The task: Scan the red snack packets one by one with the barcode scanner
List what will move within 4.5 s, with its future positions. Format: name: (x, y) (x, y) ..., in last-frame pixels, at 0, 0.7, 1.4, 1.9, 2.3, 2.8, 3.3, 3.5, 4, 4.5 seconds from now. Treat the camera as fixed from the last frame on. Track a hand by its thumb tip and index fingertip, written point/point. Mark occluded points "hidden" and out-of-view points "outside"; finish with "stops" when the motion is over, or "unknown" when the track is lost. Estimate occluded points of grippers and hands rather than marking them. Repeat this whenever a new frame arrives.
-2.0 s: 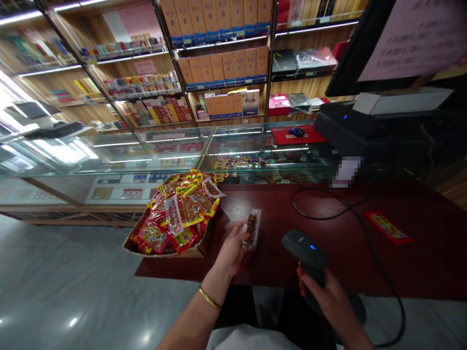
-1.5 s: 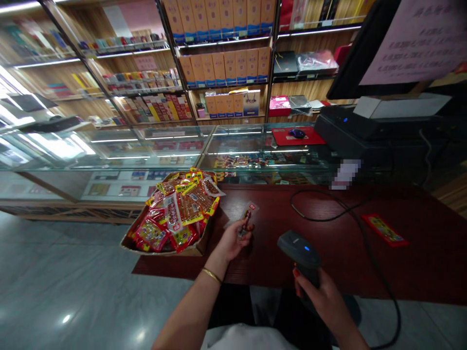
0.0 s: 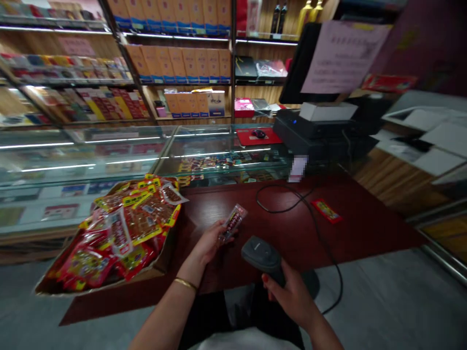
black barcode scanner: (264, 260) (300, 260) (260, 249) (266, 251) (268, 252) (261, 257) (263, 255) (271, 253) (305, 261) (263, 250)
small clear and red snack packet: (233, 223) (319, 204) stops
slim clear and red snack packet: (118, 231) (118, 231) (113, 228) (117, 225) (221, 235) (218, 244) (219, 243) (229, 233) (316, 216) (315, 218)
left hand: (232, 228)/(233, 221) (279, 219)/(276, 213) (126, 235)/(103, 230) (117, 233)/(109, 222) (220, 241)/(223, 225) (221, 229)/(226, 229) (221, 229)/(226, 230) (231, 232)/(232, 224) (304, 213)/(306, 210) (131, 260)/(137, 249)
right hand: (263, 273)/(262, 263) (297, 274)/(292, 288) (256, 265)/(258, 277) (262, 267)/(262, 276) (262, 269)/(266, 277) (258, 272)/(261, 279) (261, 268)/(264, 278) (267, 268)/(269, 273) (299, 271)/(295, 284) (258, 267)/(261, 280)

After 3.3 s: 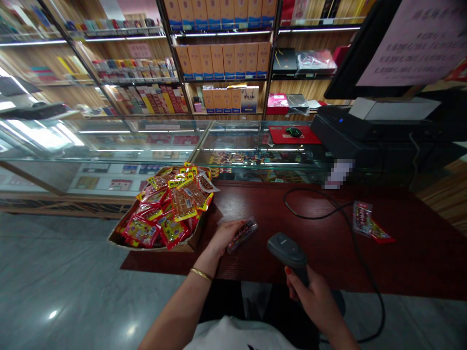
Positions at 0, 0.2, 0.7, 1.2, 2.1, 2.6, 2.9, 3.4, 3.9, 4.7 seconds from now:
black barcode scanner: (289, 256) (298, 256) (340, 273) (289, 251) (292, 252) (300, 257) (290, 259) (285, 259) (287, 260) (306, 264)
slim clear and red snack packet: (243, 234) (253, 227) (355, 228) stops
yellow-edged red snack packet: (183, 200) (183, 200) (183, 200) (183, 200) (158, 196) (252, 220) (251, 217) (251, 218) (253, 218) (301, 216)
left hand: (248, 222)/(251, 224) (256, 227)/(257, 219) (341, 222)/(343, 219) (174, 232)/(178, 224) (144, 208)/(149, 200) (248, 228)/(245, 217) (246, 219)/(246, 215) (244, 216)/(245, 217) (245, 217)/(248, 216) (294, 216)/(294, 214)
right hand: (286, 268)/(288, 279) (294, 270)/(293, 276) (333, 282)/(324, 294) (284, 267)/(284, 280) (285, 269)/(285, 281) (291, 271)/(294, 283) (285, 275)/(288, 282) (280, 274)/(283, 278) (283, 273)/(286, 284) (302, 276)/(301, 280)

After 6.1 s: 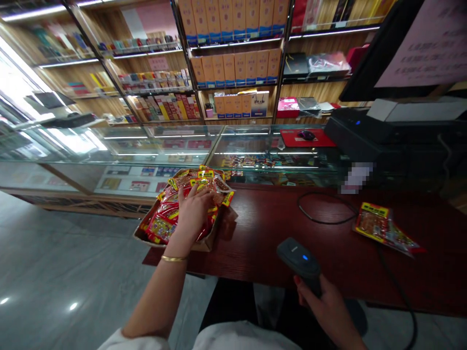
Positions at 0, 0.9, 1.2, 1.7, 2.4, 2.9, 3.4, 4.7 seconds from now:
black barcode scanner: (301, 262) (299, 262) (300, 260) (297, 263) (297, 269) (303, 268) (346, 282) (321, 253)
yellow-edged red snack packet: (217, 194) (252, 221) (241, 223) (249, 224) (256, 228) (257, 228) (341, 217) (415, 230)
left hand: (209, 199)/(215, 196) (252, 228)/(252, 214) (243, 215)/(247, 217) (250, 222)/(255, 220) (255, 215)/(263, 226) (258, 222)/(263, 225) (343, 220)/(342, 221) (230, 202)/(232, 197)
right hand: (295, 278)/(298, 286) (296, 276)/(297, 281) (295, 276)/(298, 282) (293, 277)/(291, 272) (295, 284)/(295, 287) (300, 282)/(299, 282) (342, 294)/(338, 296) (314, 265)/(311, 277)

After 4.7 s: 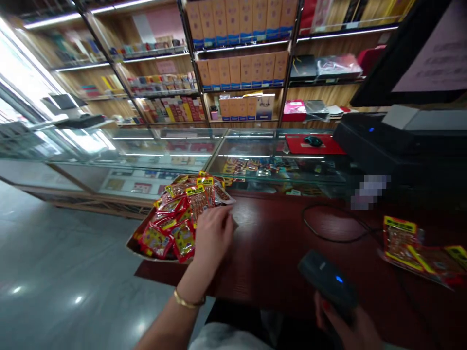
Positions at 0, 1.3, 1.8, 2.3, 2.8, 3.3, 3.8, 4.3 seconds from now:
black barcode scanner: (330, 283) (317, 268) (312, 260) (314, 264) (315, 266) (336, 277) (322, 271) (308, 261)
narrow clear and red snack packet: (223, 196) (255, 223) (262, 228) (260, 226) (261, 224) (354, 219) stops
left hand: (229, 217)/(232, 210) (251, 221)/(246, 217) (261, 230)/(258, 226) (257, 228)/(256, 223) (254, 223)/(253, 220) (348, 218)/(350, 215) (274, 229)/(277, 226) (206, 211)/(189, 196)
right hand: (322, 299)/(317, 309) (312, 276)/(301, 271) (305, 268)/(299, 266) (308, 271)/(300, 268) (309, 273)/(301, 268) (331, 285)/(315, 274) (314, 281)/(306, 279) (302, 269)/(295, 266)

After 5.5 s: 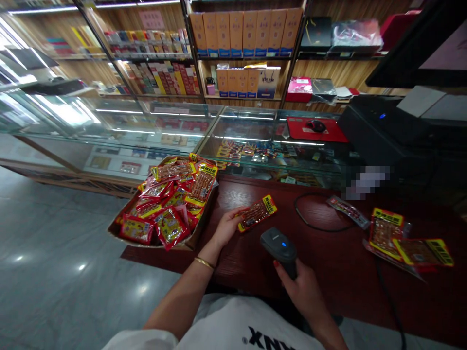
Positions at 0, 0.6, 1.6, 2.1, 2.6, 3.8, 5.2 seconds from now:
black barcode scanner: (280, 250) (287, 255) (293, 258) stops
yellow-edged red snack packet: (256, 213) (259, 213) (362, 242) stops
yellow-edged red snack packet: (203, 184) (203, 184) (203, 182) (238, 186) (259, 211) (258, 210) (380, 240)
left hand: (247, 217)/(249, 210) (248, 216)/(249, 208) (202, 193)/(191, 184) (228, 196)/(222, 186) (246, 209)/(249, 206) (248, 209)/(250, 205) (215, 184)/(220, 184)
right hand: (276, 263)/(277, 265) (283, 267)/(282, 269) (284, 273)/(285, 279) (288, 275)/(290, 284) (285, 274)/(287, 284) (291, 272)/(291, 279) (286, 271)/(287, 281)

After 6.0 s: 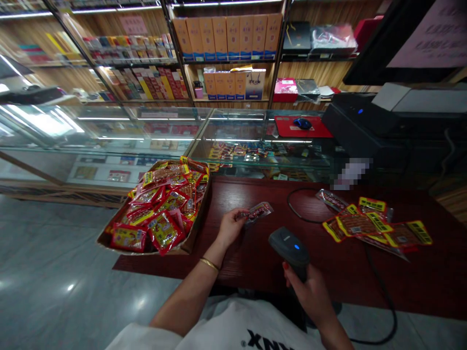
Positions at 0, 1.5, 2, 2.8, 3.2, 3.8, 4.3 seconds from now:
black barcode scanner: (290, 251) (308, 266) (299, 260) (295, 255) (299, 255) stops
clear and red snack stick packet: (256, 212) (314, 206) (355, 224) stops
square red snack packet: (174, 203) (174, 203) (174, 203) (197, 192) (245, 216) (245, 221) (246, 217)
left hand: (249, 219)/(249, 214) (299, 206)/(295, 201) (219, 205)/(223, 198) (191, 186)/(192, 181) (247, 216)/(247, 205) (243, 220)/(241, 216) (241, 211)/(234, 207)
right hand: (284, 265)/(285, 271) (298, 275)/(296, 281) (291, 278)/(291, 283) (284, 269)/(285, 277) (290, 269)/(292, 280) stops

